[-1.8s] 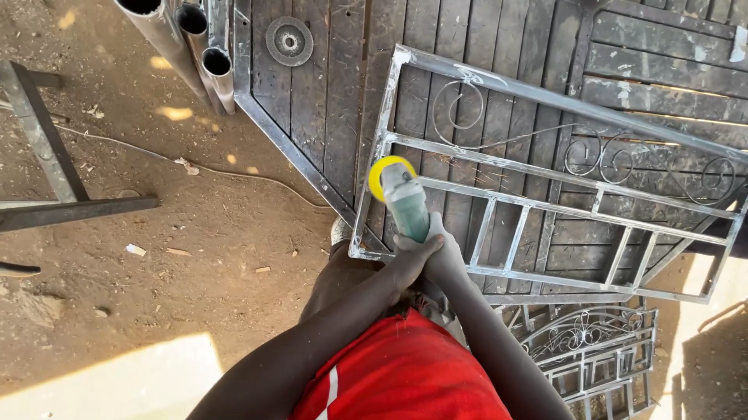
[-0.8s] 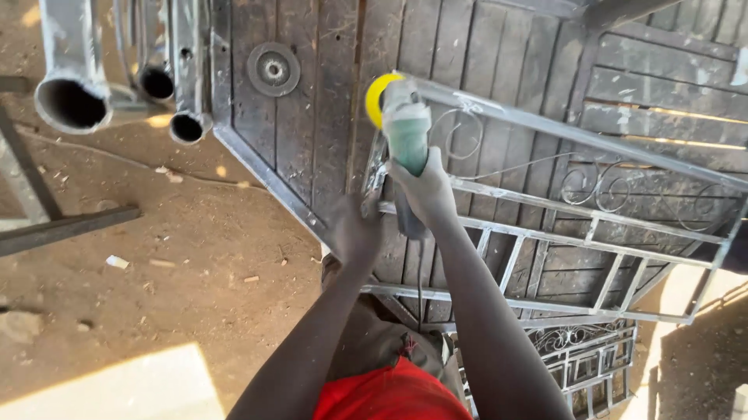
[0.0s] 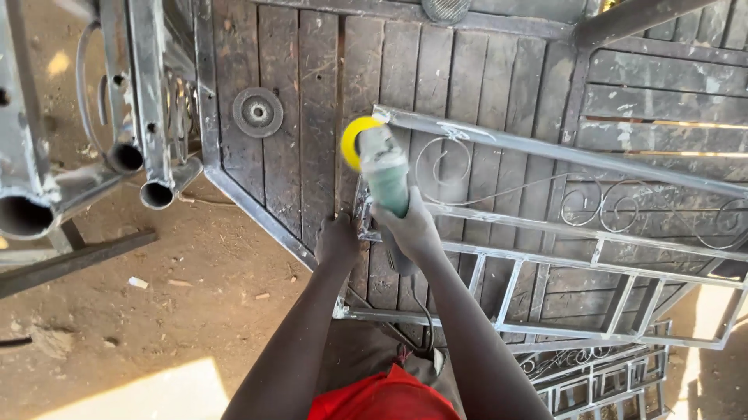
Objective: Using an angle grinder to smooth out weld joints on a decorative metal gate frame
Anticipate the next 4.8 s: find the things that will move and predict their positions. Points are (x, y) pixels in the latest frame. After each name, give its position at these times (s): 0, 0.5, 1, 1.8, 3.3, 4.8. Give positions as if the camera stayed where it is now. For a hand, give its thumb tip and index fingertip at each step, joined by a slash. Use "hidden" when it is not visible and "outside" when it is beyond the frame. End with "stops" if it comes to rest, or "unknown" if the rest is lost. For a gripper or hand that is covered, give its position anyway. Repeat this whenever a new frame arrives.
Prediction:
green angle grinder with yellow disc: (388, 189) (395, 190) (408, 201) (405, 192) (390, 184) (387, 238)
left hand: (353, 222)/(350, 228) (350, 222)/(351, 227) (352, 223)/(350, 228) (351, 224)/(349, 227) (353, 224)/(350, 227) (404, 293)/(409, 305)
right hand: (371, 211)/(393, 203) (374, 204)/(387, 204) (406, 206)/(398, 217) (408, 202)/(390, 213) (375, 207)/(402, 197) (368, 263)/(397, 246)

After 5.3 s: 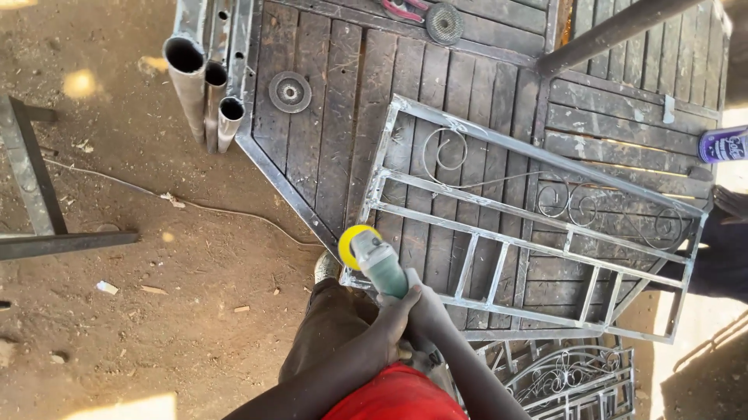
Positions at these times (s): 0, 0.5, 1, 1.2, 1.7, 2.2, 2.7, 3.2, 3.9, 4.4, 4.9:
green angle grinder with yellow disc: (387, 276) (391, 294) (384, 294) (374, 307) (370, 317) (383, 325) (378, 336) (380, 336) (498, 365) (464, 357) (489, 360)
left hand: (418, 280)/(407, 300) (430, 305)/(398, 319) (419, 299)/(385, 316) (406, 312)/(389, 324) (404, 319)/(390, 339) (410, 335)/(393, 351) (403, 345)/(390, 358) (407, 343)/(389, 353) (474, 383)/(449, 380) (483, 390)/(452, 385) (490, 393)/(457, 385)
right hand: (393, 303)/(404, 289) (384, 290)/(394, 281) (379, 329)/(397, 314) (382, 330)/(393, 312) (379, 336)/(390, 317) (397, 355)/(403, 333) (398, 363)/(399, 349) (407, 365)/(407, 346) (475, 373)/(494, 383) (459, 384)/(475, 381) (473, 388)/(493, 389)

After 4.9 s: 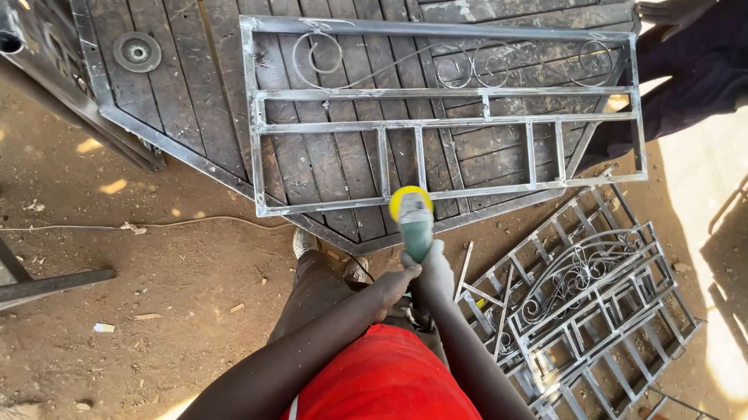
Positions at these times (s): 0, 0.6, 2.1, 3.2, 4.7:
green angle grinder with yellow disc: (416, 233) (446, 238) (408, 201) (412, 171) (406, 239)
left hand: (424, 263)/(406, 277) (462, 260)/(433, 273) (435, 223)/(406, 231) (447, 197)/(427, 212) (436, 261)/(409, 270)
right hand: (401, 261)/(424, 258) (438, 237)/(454, 254) (404, 203)/(409, 207) (397, 185)/(417, 187) (392, 251)/(420, 251)

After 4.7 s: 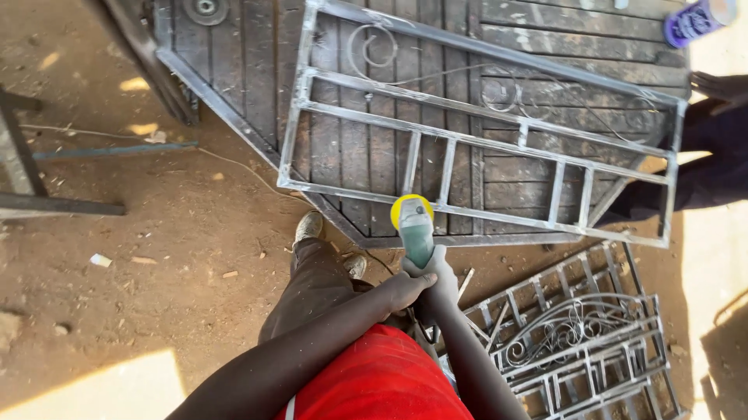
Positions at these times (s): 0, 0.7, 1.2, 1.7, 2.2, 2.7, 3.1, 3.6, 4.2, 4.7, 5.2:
green angle grinder with yellow disc: (417, 241) (343, 213) (402, 227) (401, 221) (411, 158) (322, 84) (295, 84) (240, 64) (258, 87) (360, 120) (485, 147)
decorative metal gate frame: (479, 125) (479, 125) (473, 127) (476, 126) (433, 130) stops
left hand: (442, 269)/(412, 273) (354, 235)/(339, 244) (311, 180)/(306, 176) (286, 177)/(289, 175) (220, 168)/(222, 163) (218, 156)/(216, 157) (216, 153)/(210, 154) (222, 78)/(260, 122) (283, 119)/(280, 148) (371, 151)/(356, 167) (486, 171)/(463, 182)
right hand: (402, 248)/(429, 256) (334, 236)/(360, 236) (375, 232)/(398, 244) (372, 227)/(396, 240) (388, 165)/(415, 175) (295, 99)/(326, 102) (271, 101)/(301, 104) (221, 83)/(257, 83) (254, 76)/(262, 96) (354, 110)/(354, 126) (509, 139)/(488, 155)

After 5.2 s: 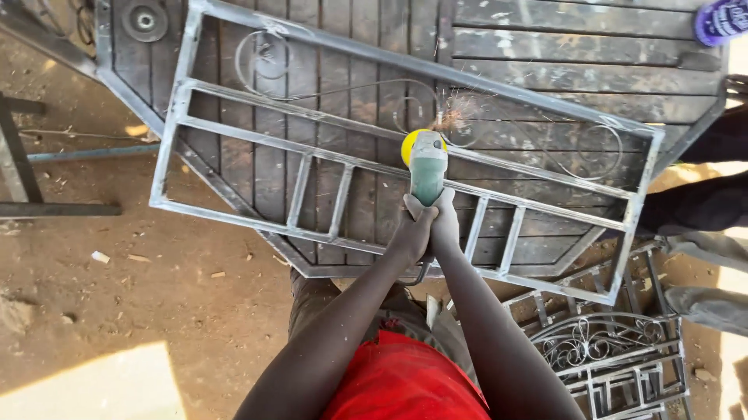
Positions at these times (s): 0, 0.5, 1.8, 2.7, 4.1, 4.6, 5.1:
green angle grinder with yellow disc: (427, 180) (477, 194) (598, 223) (558, 200) (615, 309) (648, 288) (608, 348)
decorative metal gate frame: (403, 155) (403, 155) (403, 155) (385, 157) (338, 167) stops
left hand: (431, 205)/(414, 211) (479, 223)/(453, 225) (567, 244)/(524, 236) (433, 273)/(430, 258) (358, 276)/(357, 272) stops
right hand: (439, 180)/(424, 193) (485, 202)/(468, 209) (571, 221)/(594, 237) (538, 212)/(557, 216) (615, 305)/(601, 310) (654, 284)/(627, 290) (611, 346)/(586, 352)

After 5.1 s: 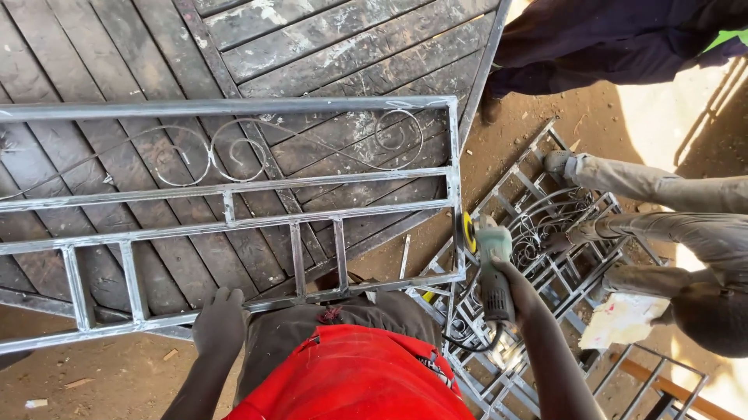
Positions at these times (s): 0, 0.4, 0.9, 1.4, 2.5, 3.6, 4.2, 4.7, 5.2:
green angle grinder with yellow disc: (494, 262) (485, 215) (468, 149) (447, 142) (471, 151) (476, 149) (470, 147) (451, 161) (467, 149)
left hand: (246, 314)/(238, 311) (243, 316)/(238, 310) (246, 315)/(239, 309) (309, 265)/(295, 264) (264, 298)/(257, 299) (261, 294)/(253, 294) (293, 304)/(287, 294) (301, 286)/(293, 275) (296, 301)/(285, 287)
right hand: (493, 261)/(482, 274) (473, 228)/(487, 225) (454, 157)/(469, 164) (420, 140)/(444, 151) (460, 165)/(470, 167) (457, 164)/(482, 161) (451, 165)/(477, 164) (434, 179)/(462, 173) (446, 157)/(471, 165)

